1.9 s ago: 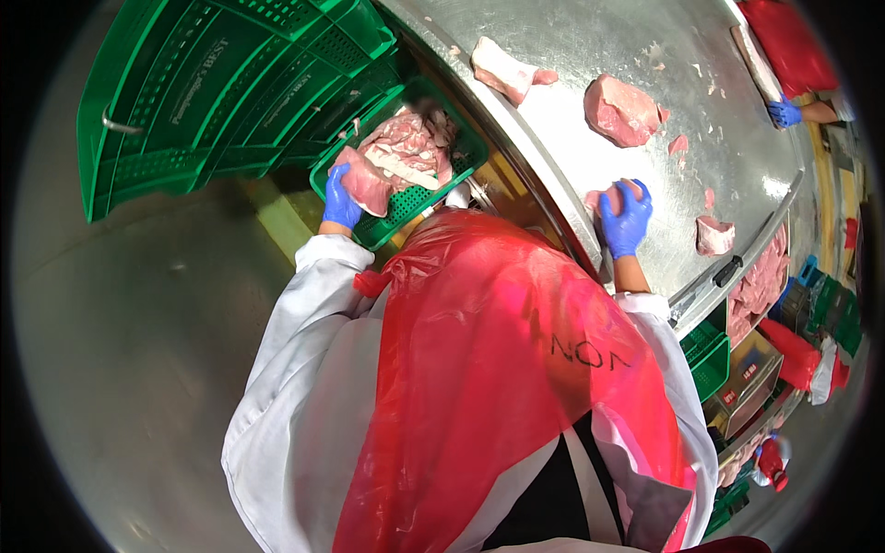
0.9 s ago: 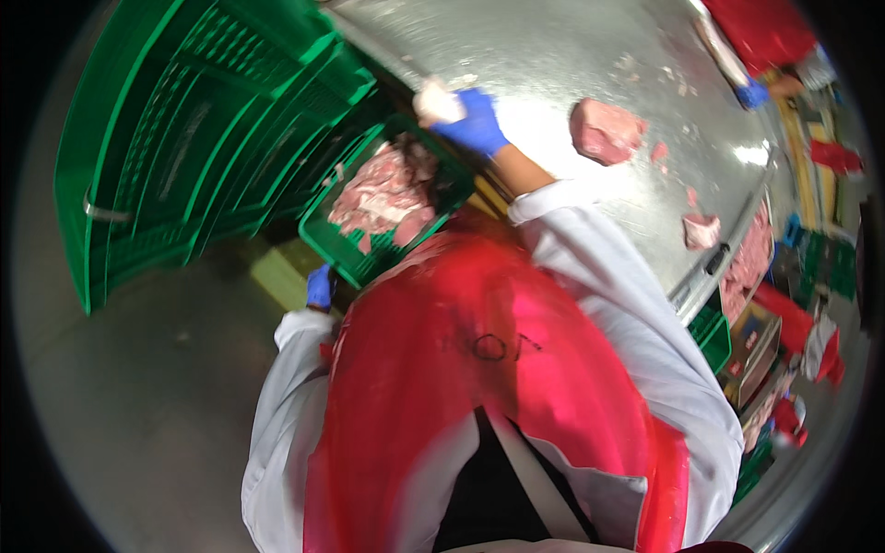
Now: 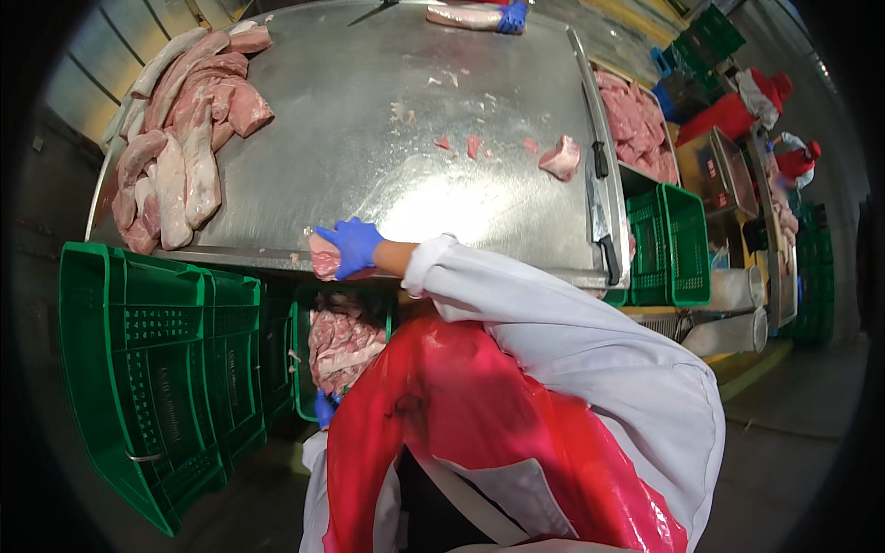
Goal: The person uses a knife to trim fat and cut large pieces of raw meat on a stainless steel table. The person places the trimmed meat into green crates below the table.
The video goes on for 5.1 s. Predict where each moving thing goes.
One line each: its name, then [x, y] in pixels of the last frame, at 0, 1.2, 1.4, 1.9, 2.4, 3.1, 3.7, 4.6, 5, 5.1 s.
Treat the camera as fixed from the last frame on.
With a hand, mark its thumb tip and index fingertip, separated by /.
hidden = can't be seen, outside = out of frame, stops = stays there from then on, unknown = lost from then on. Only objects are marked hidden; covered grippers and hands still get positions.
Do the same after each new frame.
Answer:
small fatty pork chunk: [560, 159] [411, 146] [369, 189] [295, 292] hidden hidden hidden hidden hidden hidden
black-handled butcher knife: [602, 228] [602, 228] [602, 228] [602, 228] [602, 228] [592, 217] [511, 235] [505, 225] [497, 171] [497, 163]
left hand: [318, 388]/[328, 393] [385, 426]/[379, 428] [397, 448]/[394, 455] [380, 427]/[376, 434] [355, 400]/[350, 409] [386, 342]/[377, 347] [385, 424]/[381, 432] [320, 363]/[299, 366] [266, 209]/[238, 206] [253, 193]/[225, 193]
right hand: [337, 282]/[315, 231] [406, 162]/[401, 133] [370, 206]/[357, 179] [317, 313]/[289, 297] [554, 226]/[564, 202] [597, 230]/[601, 219] [523, 255]/[525, 242] [513, 264]/[518, 250] [497, 215]/[504, 199] [498, 206]/[505, 190]

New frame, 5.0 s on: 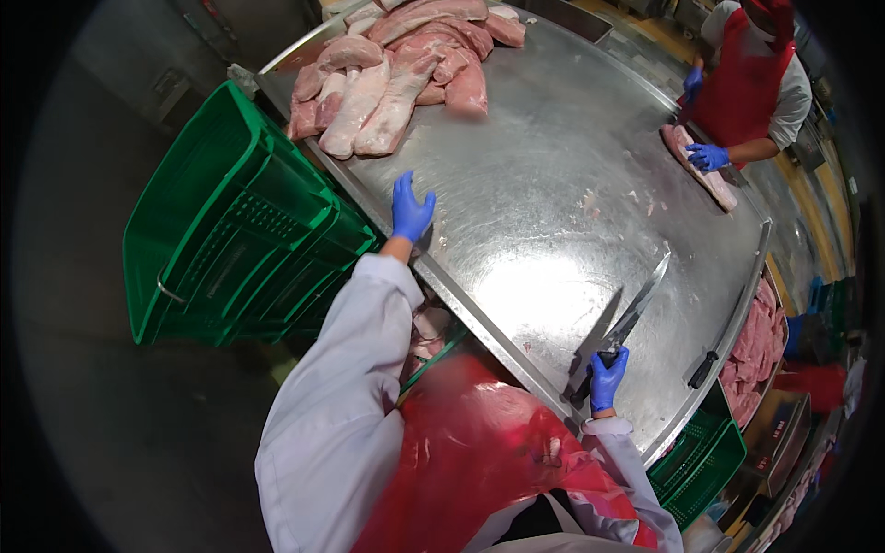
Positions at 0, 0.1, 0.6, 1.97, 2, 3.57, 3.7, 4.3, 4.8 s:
black-handled butcher knife: [622, 328] [628, 322] [641, 350] [649, 335] [647, 334] [653, 358] [680, 329] [711, 418] [692, 405]
black-handled honing steel: [716, 347] [716, 347] [716, 347] [716, 347] [716, 347] [632, 381] [636, 385] [705, 351] [706, 386]
long pork loin: [394, 108] [394, 108] [395, 103] [563, 276] [562, 274] [605, 293] stops
left hand: [430, 194]/[409, 173] [429, 170]/[407, 150] [393, 144]/[373, 119] [594, 254]/[587, 210] [595, 252]/[587, 208] [588, 382]/[583, 368] [594, 384]/[588, 372] [615, 383]/[611, 380] [618, 384]/[617, 372]
right hand: [593, 355]/[609, 347] [600, 349]/[616, 342] [614, 371]/[628, 369] [627, 348]/[630, 346] [625, 346]/[626, 346] [630, 383]/[651, 359] [663, 338]/[687, 322] [689, 419]/[705, 403] [669, 424]/[667, 427]

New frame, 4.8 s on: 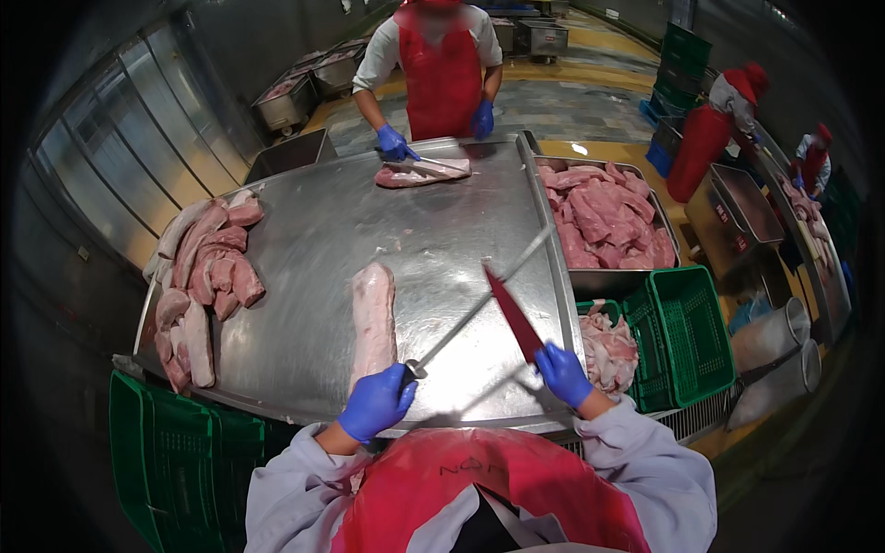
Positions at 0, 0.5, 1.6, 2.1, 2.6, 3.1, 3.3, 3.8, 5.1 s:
black-handled butcher knife: [524, 332] [538, 334] [693, 246] [445, 299] [401, 296] [406, 323] [402, 323] [404, 359] [518, 415]
black-handled honing steel: [463, 321] [504, 334] [529, 280] stops
long pork loin: [373, 335] [373, 335] [386, 342] [382, 351] [384, 350] [384, 350] [384, 350] [380, 347] [370, 327]
left hand: [412, 385]/[403, 379] [455, 372]/[451, 365] [393, 284]/[372, 268] [378, 291]/[367, 269] [384, 295]/[377, 279] [384, 293]/[375, 276] [384, 290]/[375, 274] [378, 357]/[370, 332] [370, 319]/[369, 302]
right hand: [537, 360]/[542, 362] [548, 359]/[546, 367] [681, 253]/[667, 254] [442, 314]/[442, 311] [405, 306]/[408, 284] [403, 322]/[404, 302] [403, 333]/[406, 311] [405, 364]/[410, 338] [519, 442]/[531, 403]

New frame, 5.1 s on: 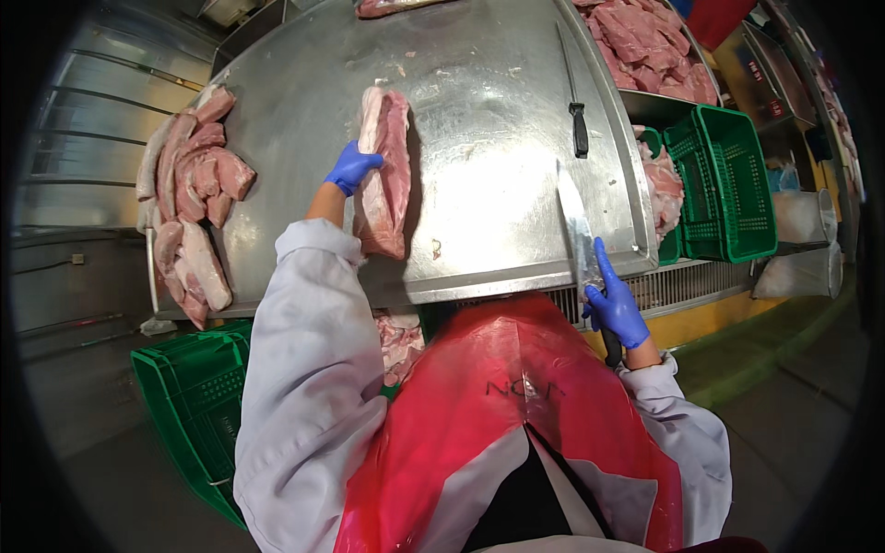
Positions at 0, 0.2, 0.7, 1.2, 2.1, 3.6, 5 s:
black-handled butcher knife: [585, 256] [602, 224] [593, 170] [499, 111] [476, 221] [432, 224] [463, 139]
long pork loin: [384, 171] [391, 174] [434, 192] [441, 181] [435, 200] [435, 200] [443, 175]
long thin strip of pork trim: hidden hidden hidden hidden [397, 127] [218, 432] hidden
left hand: [383, 161]/[377, 142] [375, 166]/[387, 151] [452, 149]/[430, 131] [445, 113]/[427, 114] [395, 77]/[391, 65] [129, 497]/[118, 479] [364, 192]/[357, 197]
right hand: [589, 290]/[599, 240] [609, 257]/[615, 208] [599, 198]/[604, 155] [499, 127]/[514, 96] [486, 223]/[456, 197] [445, 233]/[418, 205] [470, 156]/[458, 117]

